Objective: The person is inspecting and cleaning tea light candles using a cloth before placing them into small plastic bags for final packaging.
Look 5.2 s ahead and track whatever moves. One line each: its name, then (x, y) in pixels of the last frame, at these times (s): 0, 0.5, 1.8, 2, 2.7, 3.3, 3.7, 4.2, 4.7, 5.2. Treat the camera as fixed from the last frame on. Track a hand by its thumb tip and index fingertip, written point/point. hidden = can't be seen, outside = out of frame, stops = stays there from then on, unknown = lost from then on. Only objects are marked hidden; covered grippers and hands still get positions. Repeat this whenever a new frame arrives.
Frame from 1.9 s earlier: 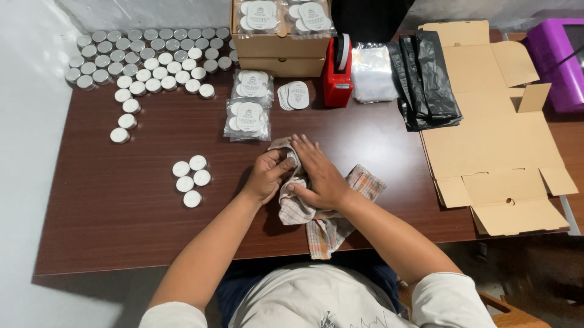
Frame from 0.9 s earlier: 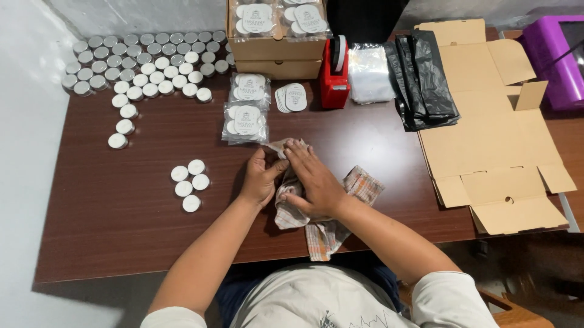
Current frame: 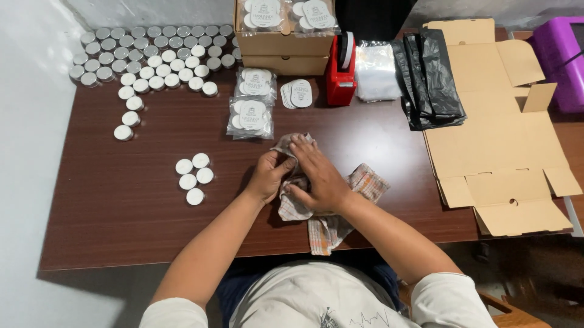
white tea light candle: (286, 150) (284, 150) (383, 117) stops
white tea light candle: (201, 160) (201, 160) (201, 160) (201, 160) (202, 159) (297, 166) hidden hidden hidden (286, 155)
left hand: (302, 154)/(302, 150) (289, 143)/(290, 145) (310, 175)/(309, 157) (304, 167)/(299, 155) (213, 161)/(205, 146) (306, 171)/(299, 154) (284, 152)/(283, 151) (288, 149)/(287, 149) (304, 169)/(297, 159) (297, 160)/(290, 147)
right hand: (285, 187)/(287, 144) (293, 179)/(291, 151) (381, 124)/(389, 118) (367, 124)/(374, 115) (303, 169)/(301, 160) (312, 163)/(309, 151) (281, 207)/(281, 157) (280, 210)/(282, 154) (288, 199)/(282, 160) (282, 204)/(287, 148)

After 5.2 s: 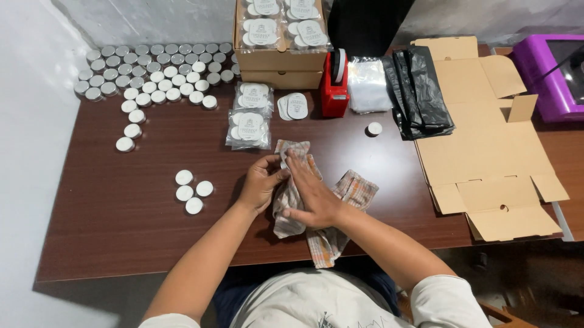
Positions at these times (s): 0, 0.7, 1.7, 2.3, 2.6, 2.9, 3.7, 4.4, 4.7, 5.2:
white tea light candle: (283, 165) (280, 165) (283, 166) (281, 166) (282, 164) (286, 168) (290, 172) (296, 172) (294, 170) (291, 168)
left hand: (294, 170)/(287, 158) (280, 161)/(281, 156) (287, 161)/(287, 160) (283, 163)/(283, 161) (277, 160)/(282, 156) (283, 164)/(287, 159) (292, 172)/(293, 165) (300, 182)/(296, 160) (300, 180)/(295, 160) (296, 173)/(294, 160)
right hand: (280, 212)/(284, 158) (278, 212)/(284, 159) (280, 205)/(287, 153) (280, 207)/(285, 155) (294, 182)/(291, 153) (304, 171)/(303, 160) (302, 171)/(294, 163) (306, 175)/(294, 168) (303, 178)/(290, 171) (301, 168)/(295, 162)

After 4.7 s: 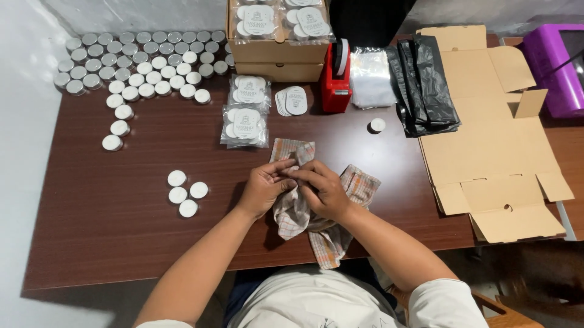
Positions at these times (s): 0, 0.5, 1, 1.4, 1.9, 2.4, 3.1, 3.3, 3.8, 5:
white tea light candle: (293, 172) (290, 171) (291, 172) (293, 173) (290, 171) (291, 171) (290, 171) (287, 168) hidden (276, 163)
left hand: (299, 181)/(293, 159) (295, 174)/(292, 159) (296, 176)/(294, 161) (296, 177)/(293, 161) (292, 173)/(290, 159) (293, 173)/(292, 159) (294, 171)/(293, 159) (286, 169)/(287, 158) (298, 174)/(298, 167) (272, 159)/(277, 152)
right hand: (302, 179)/(289, 173) (301, 169)/(294, 163) (301, 172)/(293, 167) (302, 172)/(297, 166) (301, 170)/(296, 165) (299, 175)/(294, 169) (300, 172)/(294, 167) (295, 175)/(291, 169) (300, 174)/(291, 174) (284, 194)/(282, 161)

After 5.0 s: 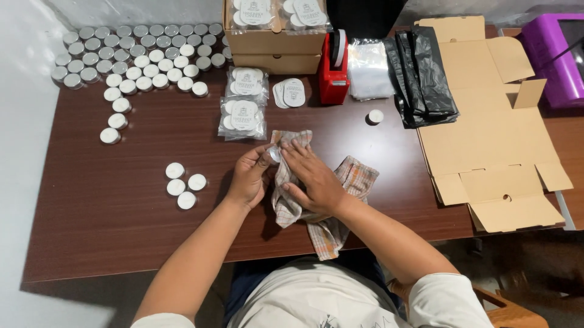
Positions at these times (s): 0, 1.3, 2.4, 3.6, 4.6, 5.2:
white tea light candle: (274, 154) (268, 154) (355, 120) stops
white tea light candle: (197, 182) (197, 182) (197, 182) (203, 176) (295, 161) (291, 159)
left hand: (270, 150)/(275, 144) (262, 149)/(268, 147) (302, 182)/(296, 165) (208, 184)/(210, 168) (299, 166)/(296, 153) (298, 166)/(293, 151)
right hand: (282, 185)/(280, 151) (283, 194)/(274, 169) (352, 127)/(356, 122) (300, 175)/(299, 168) (305, 157)/(298, 152) (306, 160)/(294, 158)

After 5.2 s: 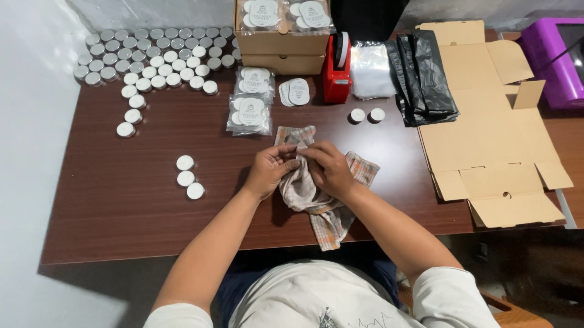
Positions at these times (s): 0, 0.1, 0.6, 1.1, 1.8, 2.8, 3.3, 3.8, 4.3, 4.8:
white tea light candle: (296, 152) (295, 152) (292, 149) (287, 147) (280, 144) (286, 150) (287, 151) (287, 152) (282, 147) (280, 146)
left hand: (302, 161)/(297, 146) (302, 160)/(298, 145) (293, 151)/(294, 141) (287, 146)/(290, 139) (278, 141)/(281, 135) (284, 145)/(289, 143) (284, 141)/(290, 140) (291, 148)/(295, 147) (276, 142)/(285, 140) (279, 141)/(286, 140)
right hand: (310, 154)/(298, 151) (306, 158)/(296, 155) (301, 157)/(294, 154) (289, 170)/(287, 142) (284, 186)/(282, 150) (288, 179)/(290, 140) (281, 191)/(283, 148) (287, 173)/(293, 134) (296, 176)/(287, 144) (283, 185)/(280, 148)

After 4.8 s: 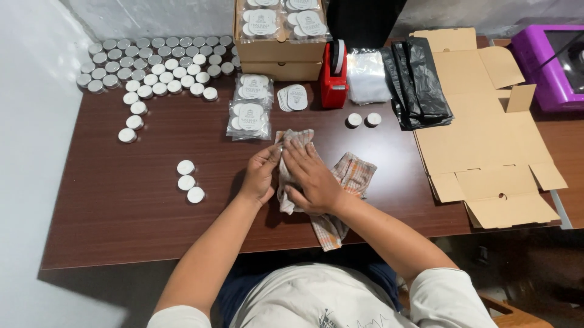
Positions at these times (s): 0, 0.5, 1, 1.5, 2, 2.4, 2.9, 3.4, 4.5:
white tea light candle: (280, 149) (281, 149) (282, 149) (288, 155) (294, 160) (293, 159) (291, 157) (289, 156) (279, 149)
left hand: (279, 145)/(286, 143) (293, 153)/(294, 147) (280, 147)/(284, 141) (293, 165)/(291, 142) (297, 169)/(290, 140) (279, 148)/(283, 138) (284, 147)/(289, 143) (293, 150)/(296, 147) (275, 146)/(280, 140)
right hand: (284, 188)/(280, 151) (286, 179)/(290, 138) (286, 189)/(288, 147) (293, 183)/(284, 159) (300, 166)/(290, 149) (280, 192)/(277, 155) (279, 188)/(281, 148) (288, 176)/(291, 137) (284, 192)/(280, 155)

